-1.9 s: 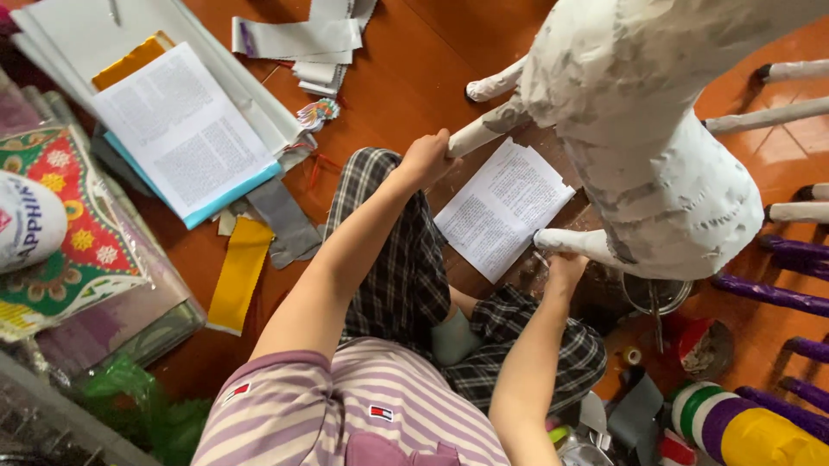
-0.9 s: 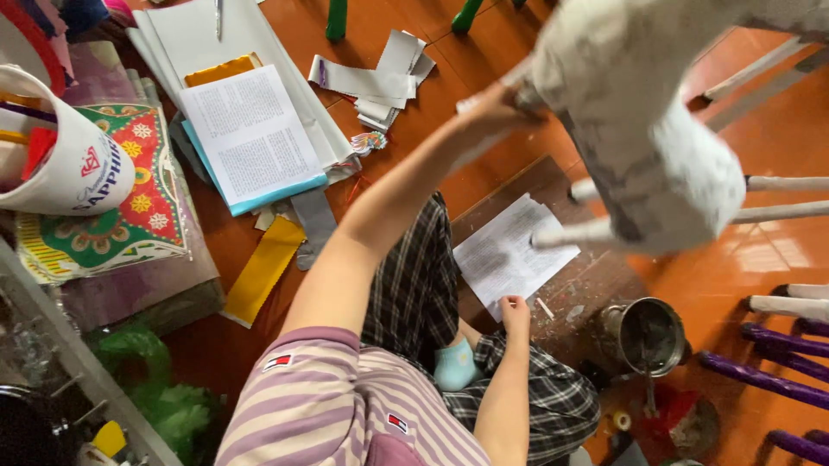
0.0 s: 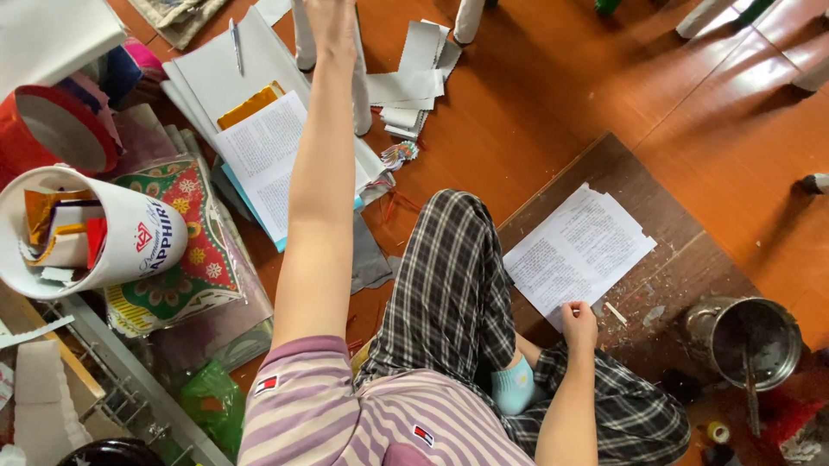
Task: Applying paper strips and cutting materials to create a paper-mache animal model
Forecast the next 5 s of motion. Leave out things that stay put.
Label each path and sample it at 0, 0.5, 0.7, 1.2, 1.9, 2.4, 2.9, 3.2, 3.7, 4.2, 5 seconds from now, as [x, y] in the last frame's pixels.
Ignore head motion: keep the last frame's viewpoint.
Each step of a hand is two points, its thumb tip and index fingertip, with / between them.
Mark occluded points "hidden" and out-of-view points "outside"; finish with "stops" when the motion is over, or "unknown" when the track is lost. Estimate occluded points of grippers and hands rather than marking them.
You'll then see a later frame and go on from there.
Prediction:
white paper-mache horse: [373, 44] [370, 24] [598, 31] stops
white paper-mache horse: [816, 184] [816, 184] [816, 184] [816, 184] [816, 184] outside outside outside outside outside outside
printed sheet with torn edge: [578, 254] [579, 245] [577, 246] [573, 243] [577, 239] [569, 247] [572, 241] [564, 240] [560, 242] [576, 252] [578, 252]
right hand: [563, 304]/[566, 305] [567, 297]/[570, 297] [565, 294]/[569, 294] [552, 288]/[552, 286] outside outside outside outside outside [510, 324]/[517, 324] [495, 323]/[493, 327]

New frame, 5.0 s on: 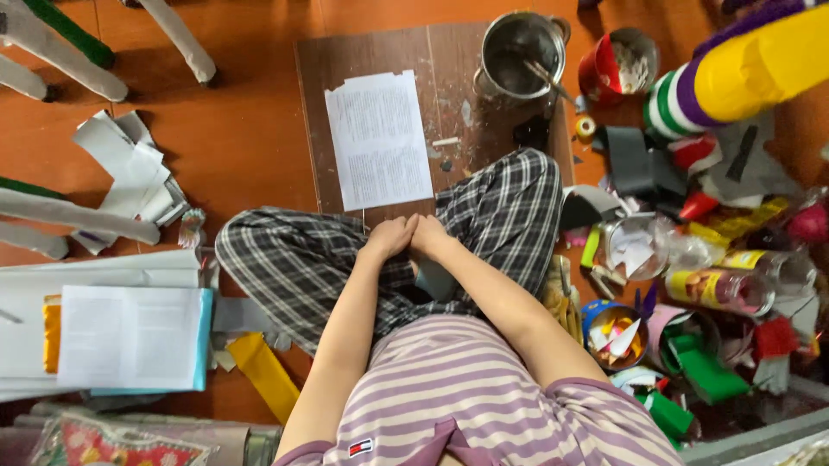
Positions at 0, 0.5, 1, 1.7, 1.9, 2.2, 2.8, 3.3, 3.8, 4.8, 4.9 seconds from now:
left hand: [421, 218]/[406, 230] [352, 166]/[351, 166] [419, 150]/[413, 157] [422, 154]/[417, 166] [422, 153]/[417, 165] [422, 153]/[417, 165] [421, 157]/[415, 168] [422, 152]/[416, 162] [425, 156]/[419, 164] [331, 167]/[332, 162] [317, 186]/[322, 177]
right hand: [399, 244]/[403, 247] [406, 203]/[410, 205] [570, 24]/[562, 23] outside outside outside outside outside outside [426, 179]/[431, 186] [418, 180]/[421, 182]

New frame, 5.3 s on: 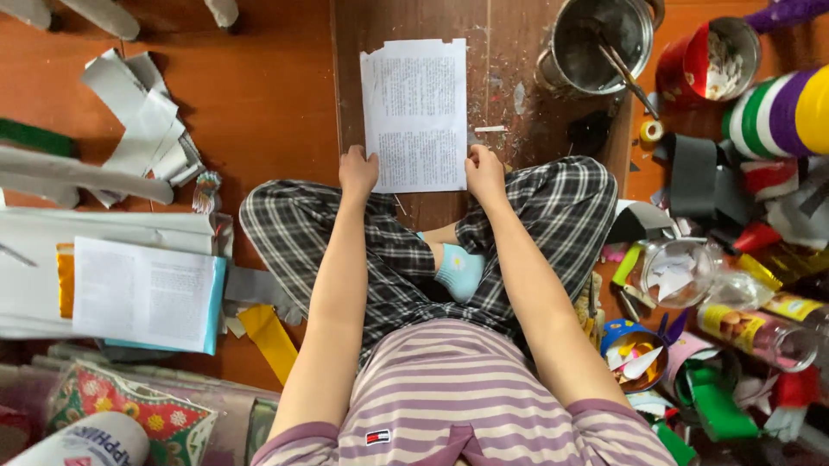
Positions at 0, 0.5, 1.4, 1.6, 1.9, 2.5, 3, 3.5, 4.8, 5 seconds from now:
printed sheet with torn edge: [414, 116] [421, 112] [426, 97] stops
white-backed purple strip with folded end: [140, 140] [140, 140] [140, 140] [147, 133] [140, 116] [409, 160] [427, 170] [447, 170] [389, 153] [391, 158]
white-backed purple zigzag strip: hidden hidden hidden hidden hidden [426, 168] [390, 163] [395, 171] stops
left hand: [375, 156]/[362, 151] [326, 169]/[314, 164] [207, 110]/[170, 105] [204, 100]/[170, 102] [175, 104]/[179, 111] [442, 194]/[445, 195] [393, 158]/[402, 160] [391, 158]/[389, 149] [385, 152]/[384, 146] [389, 156]/[392, 149]
right hand: [466, 161]/[469, 151] [455, 165]/[447, 163] [391, 154]/[391, 154] [394, 152]/[396, 155] [399, 157]/[399, 158] [411, 154]/[425, 162] [423, 181]/[423, 172] [444, 168]/[450, 144] [422, 164]/[417, 152] [403, 173]/[410, 158]

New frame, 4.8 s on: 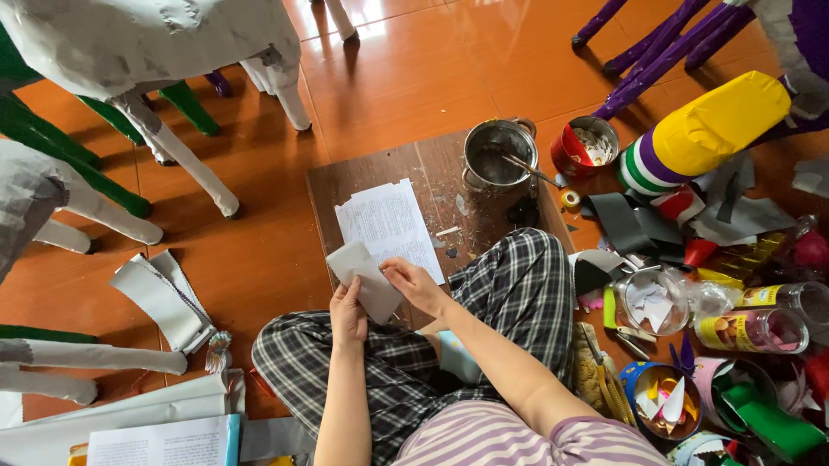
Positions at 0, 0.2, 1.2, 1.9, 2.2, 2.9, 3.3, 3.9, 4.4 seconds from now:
white-backed purple strip with folded end: [363, 278] [366, 282] [186, 311] stops
white-backed purple zigzag strip: [368, 283] [369, 286] [407, 262] [377, 300] [385, 300] [394, 306] [430, 313] [413, 313] [390, 295]
white-backed purple zigzag strip: hidden hidden hidden hidden hidden [583, 252] [455, 240] [398, 286] [390, 295]
left hand: [358, 276]/[357, 272] [362, 278]/[362, 272] [292, 282]/[284, 272] [334, 269]/[354, 255] [330, 266]/[355, 254] [342, 262]/[359, 245] [395, 253]/[419, 271] [396, 257]/[398, 256] [363, 258]/[370, 253]
right hand: [386, 274]/[380, 266] [373, 285]/[376, 272] [409, 267]/[413, 237] [402, 321]/[406, 322] [450, 327]/[441, 320] [576, 237]/[577, 240] [467, 271]/[472, 239] [410, 305]/[405, 272] [434, 339]/[433, 334]

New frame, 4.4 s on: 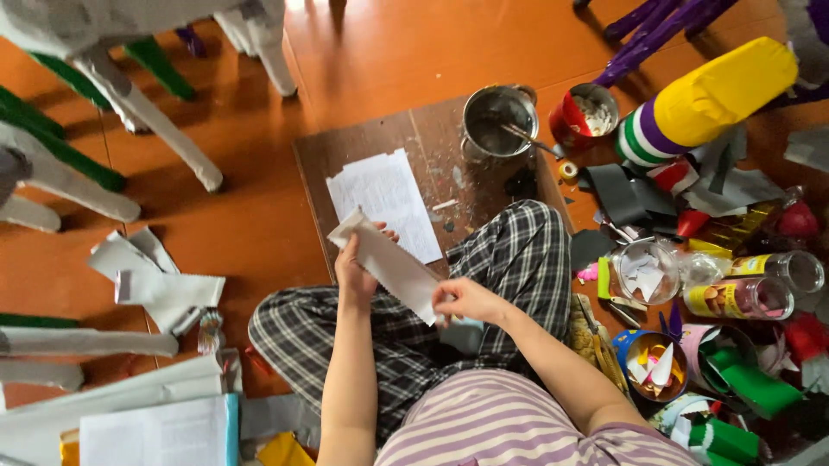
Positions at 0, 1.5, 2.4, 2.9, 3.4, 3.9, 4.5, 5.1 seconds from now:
white-backed purple zigzag strip: [389, 268] [460, 308] [446, 293] [445, 302] [449, 304] [446, 305] [438, 286] [410, 223]
white-backed purple zigzag strip: [389, 268] [460, 308] [446, 293] [445, 302] [449, 304] [446, 305] [438, 286] [410, 223]
left hand: [359, 231]/[366, 225] [439, 250]/[438, 238] [426, 234]/[437, 236] [444, 264]/[449, 244] [466, 283]/[465, 260] [482, 282]/[474, 264] [458, 285]/[451, 223] [349, 237]/[349, 213]
right hand: [434, 311]/[433, 306] [456, 246]/[450, 248] [474, 255]/[471, 261] [460, 250]/[457, 252] [458, 250]/[458, 253] [456, 250]/[452, 248] [465, 258]/[448, 249] [457, 213]/[458, 213]

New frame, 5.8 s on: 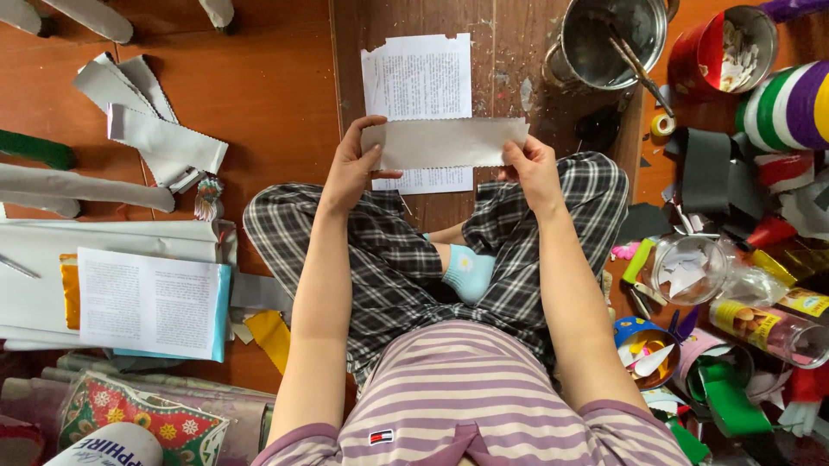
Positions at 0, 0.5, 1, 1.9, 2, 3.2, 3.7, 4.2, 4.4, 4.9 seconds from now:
white-backed purple zigzag strip: [444, 144] [446, 151] [455, 177] [445, 204] [445, 203] [447, 219] [438, 198] [482, 180] [496, 171] [435, 139]
white-backed purple zigzag strip: [444, 144] [446, 151] [455, 177] [445, 204] [445, 203] [447, 219] [438, 198] [482, 180] [496, 171] [435, 139]
left hand: [377, 149]/[379, 119] [379, 161]/[388, 150] [388, 199]/[391, 196] [457, 203]/[458, 200] [457, 203]/[458, 201] [450, 199]/[456, 212] [439, 182]/[446, 191] [447, 211]/[455, 225] [439, 213]/[444, 219] [457, 153]/[445, 116]
right hand: [505, 141]/[506, 147] [508, 150]/[509, 149] [523, 163]/[521, 161] [451, 183]/[451, 176] [446, 182]/[449, 179] [469, 158]/[474, 168] [460, 163]/[450, 174] [494, 143]/[494, 150] [508, 139]/[508, 148] [553, 231]/[559, 210]

